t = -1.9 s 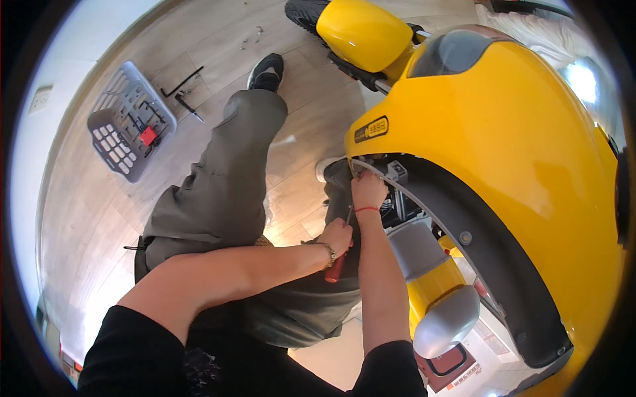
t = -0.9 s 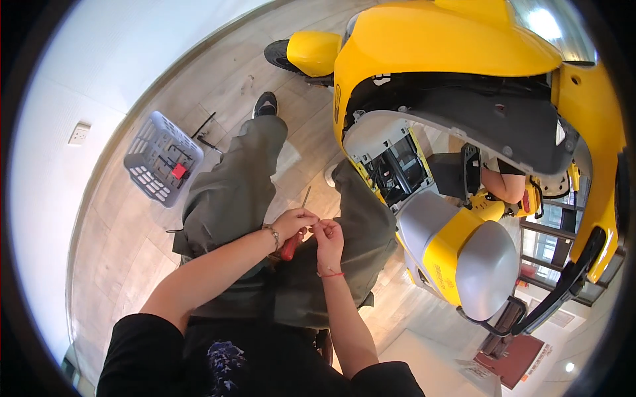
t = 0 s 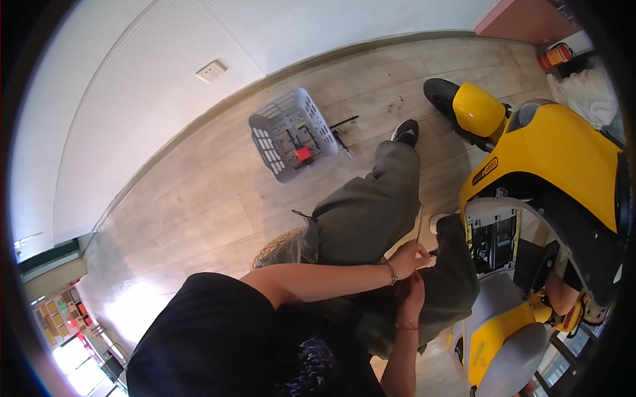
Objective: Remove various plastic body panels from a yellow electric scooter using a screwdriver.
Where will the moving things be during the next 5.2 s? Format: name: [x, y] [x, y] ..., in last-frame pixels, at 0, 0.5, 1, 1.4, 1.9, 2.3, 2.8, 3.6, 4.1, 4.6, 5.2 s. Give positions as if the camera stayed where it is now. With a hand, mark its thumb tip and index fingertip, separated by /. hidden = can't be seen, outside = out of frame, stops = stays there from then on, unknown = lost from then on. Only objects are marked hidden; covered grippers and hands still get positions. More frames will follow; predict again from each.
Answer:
red-handled screwdriver: [409, 264] [408, 272] [412, 270] [417, 279] [456, 286] [455, 292] [452, 300] [444, 276] [438, 273] [436, 272] [443, 263]
large grey plastic scooter panel: [512, 204] [512, 204] [512, 204] [512, 204] [512, 204] [512, 204] [512, 204] [512, 204] [512, 204] [512, 204] [558, 163]
left hand: [427, 263]/[424, 261] [322, 158]/[323, 159] [321, 172]/[321, 175] [311, 212]/[312, 210] [359, 195]/[357, 180] outside unknown
right hand: [413, 277]/[411, 268] [412, 275]/[405, 273] [416, 273]/[408, 272] [413, 283]/[412, 275] [451, 296]/[458, 289] [448, 306]/[457, 297] [447, 301]/[453, 302] [444, 271]/[448, 270] [437, 269]/[441, 267] [435, 268]/[438, 266] [444, 258]/[444, 258]

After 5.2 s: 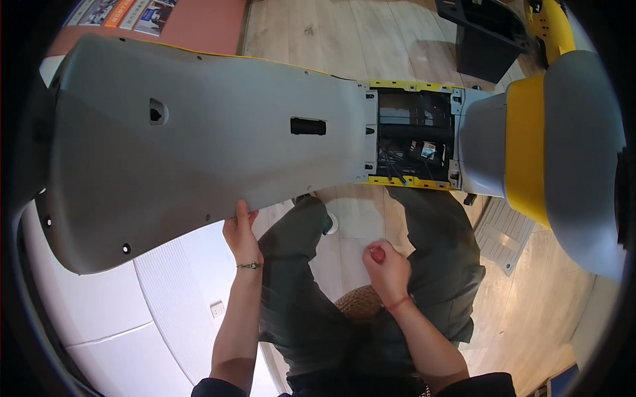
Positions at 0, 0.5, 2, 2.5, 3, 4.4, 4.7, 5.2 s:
red-handled screwdriver: [378, 254] [333, 223] [321, 228] [363, 192] [420, 230] [367, 226] [380, 215] [375, 232]
large grey plastic scooter panel: [204, 134] [210, 135] [220, 137] [219, 137] [211, 139] [238, 191] stops
left hand: [239, 200]/[246, 200] [236, 202]/[242, 199] [232, 201]/[239, 197] [232, 198]/[239, 194] [236, 198]/[240, 191] [259, 236]/[261, 226] [278, 301]/[276, 298] [258, 315]/[250, 311]
right hand: [370, 254]/[373, 251] [333, 188]/[331, 190] [326, 178]/[324, 190] [364, 170]/[360, 178] [409, 221]/[410, 207] [362, 237]/[366, 220] [379, 228]/[385, 213] [375, 246]/[384, 232]

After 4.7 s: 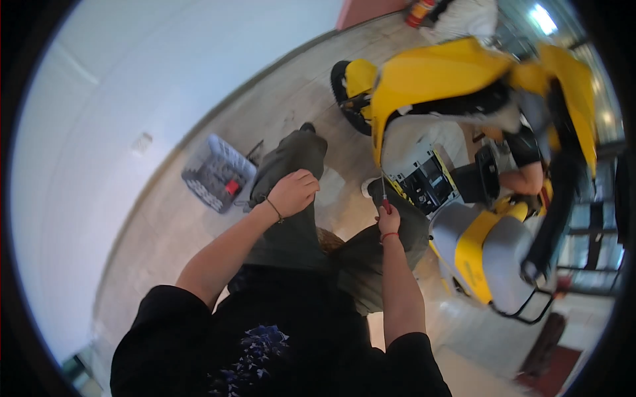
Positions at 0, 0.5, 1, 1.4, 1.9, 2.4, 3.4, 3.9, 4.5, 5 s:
red-handled screwdriver: [386, 201] [392, 206] [389, 199] [374, 195] [367, 158] [369, 157] [360, 175] [371, 186] [387, 192] [388, 187]
left hand: [315, 192]/[317, 188] [290, 188]/[293, 179] [282, 188]/[288, 177] [286, 187]/[290, 178] [287, 185]/[292, 178] [286, 188]/[293, 180] [295, 184]/[303, 173] [374, 138]/[370, 121] [387, 139]/[376, 105] [390, 144]/[382, 109]
right hand: [381, 207]/[386, 204] [390, 213]/[394, 211] [387, 210]/[390, 206] [379, 203]/[373, 196] [370, 151]/[363, 152] [352, 149]/[351, 151] [348, 171]/[347, 176] [362, 182]/[360, 184] [376, 200]/[376, 201] [376, 194]/[378, 195]

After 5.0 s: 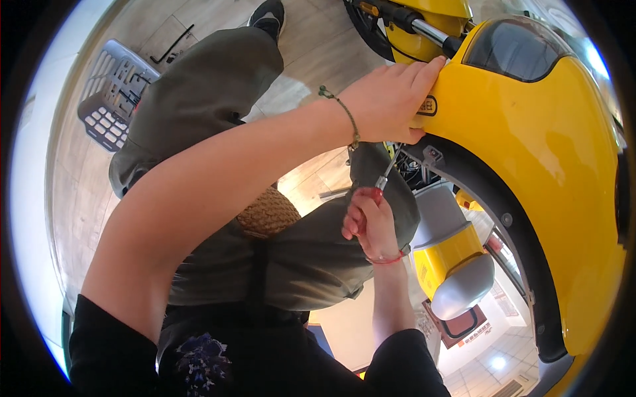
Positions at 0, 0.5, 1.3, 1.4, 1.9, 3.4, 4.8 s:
red-handled screwdriver: [379, 190] [333, 204] [387, 207] [387, 205] [384, 194] [371, 185] [355, 187]
left hand: [420, 125]/[446, 58] [376, 89]/[382, 62] [257, 183]/[276, 166] [245, 197]/[263, 175] [201, 186]/[216, 168] [253, 178]/[271, 160] [391, 181]/[401, 129]
right hand: [356, 194]/[358, 195] [316, 207]/[313, 211] [391, 215]/[386, 212] [382, 200]/[378, 196] [385, 200]/[378, 193] [367, 193]/[368, 186] [350, 196]/[348, 196]

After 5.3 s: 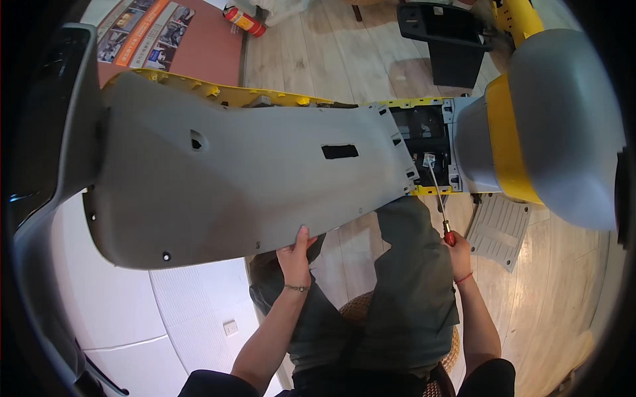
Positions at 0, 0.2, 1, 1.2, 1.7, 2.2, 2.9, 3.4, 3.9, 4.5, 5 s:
red-handled screwdriver: [447, 228] [459, 225] [419, 184] [409, 173] [424, 171] [419, 227] [380, 262] [394, 266] [364, 183] [284, 96] [274, 119]
large grey plastic scooter panel: [253, 174] [245, 179] [248, 182] [253, 178] [265, 173] [252, 197] [256, 216] [265, 213] [237, 206] [229, 180] [208, 186]
left hand: [300, 228]/[298, 223] [301, 230]/[300, 226] [324, 223]/[323, 217] [318, 223]/[314, 215] [326, 216]/[323, 205] [303, 246]/[302, 233] [272, 260]/[274, 246] [271, 259]/[272, 244] [263, 260]/[262, 246] [260, 253]/[253, 236] [279, 293]/[270, 275]
right hand: [441, 239]/[450, 245] [447, 232]/[456, 240] [400, 190]/[400, 187] [391, 179]/[393, 179] [407, 172]/[409, 170] [401, 226]/[407, 228] [363, 266]/[368, 262] [370, 269]/[372, 266] [345, 196]/[345, 181] [288, 122]/[282, 111] [282, 141]/[277, 135]

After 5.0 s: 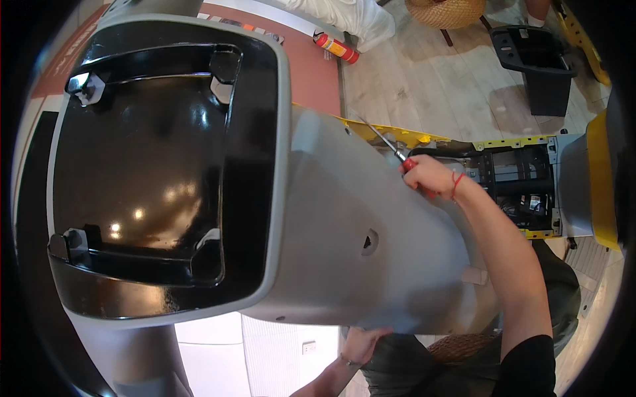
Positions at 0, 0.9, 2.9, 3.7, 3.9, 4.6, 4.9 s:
red-handled screwdriver: [402, 159] [444, 132] [515, 309] [481, 301] [493, 295] [485, 308] [507, 316]
large grey plastic scooter panel: [383, 238] [400, 215] [378, 373] outside outside outside outside
left hand: [384, 326]/[379, 309] [394, 286]/[395, 276] [310, 386]/[315, 374] outside outside outside [397, 353]/[401, 349]
right hand: [410, 182]/[405, 175] [453, 163]/[444, 151] [498, 316]/[500, 300] [472, 310]/[471, 298] [483, 306]/[482, 294] [481, 320]/[482, 308] [499, 325]/[501, 313]

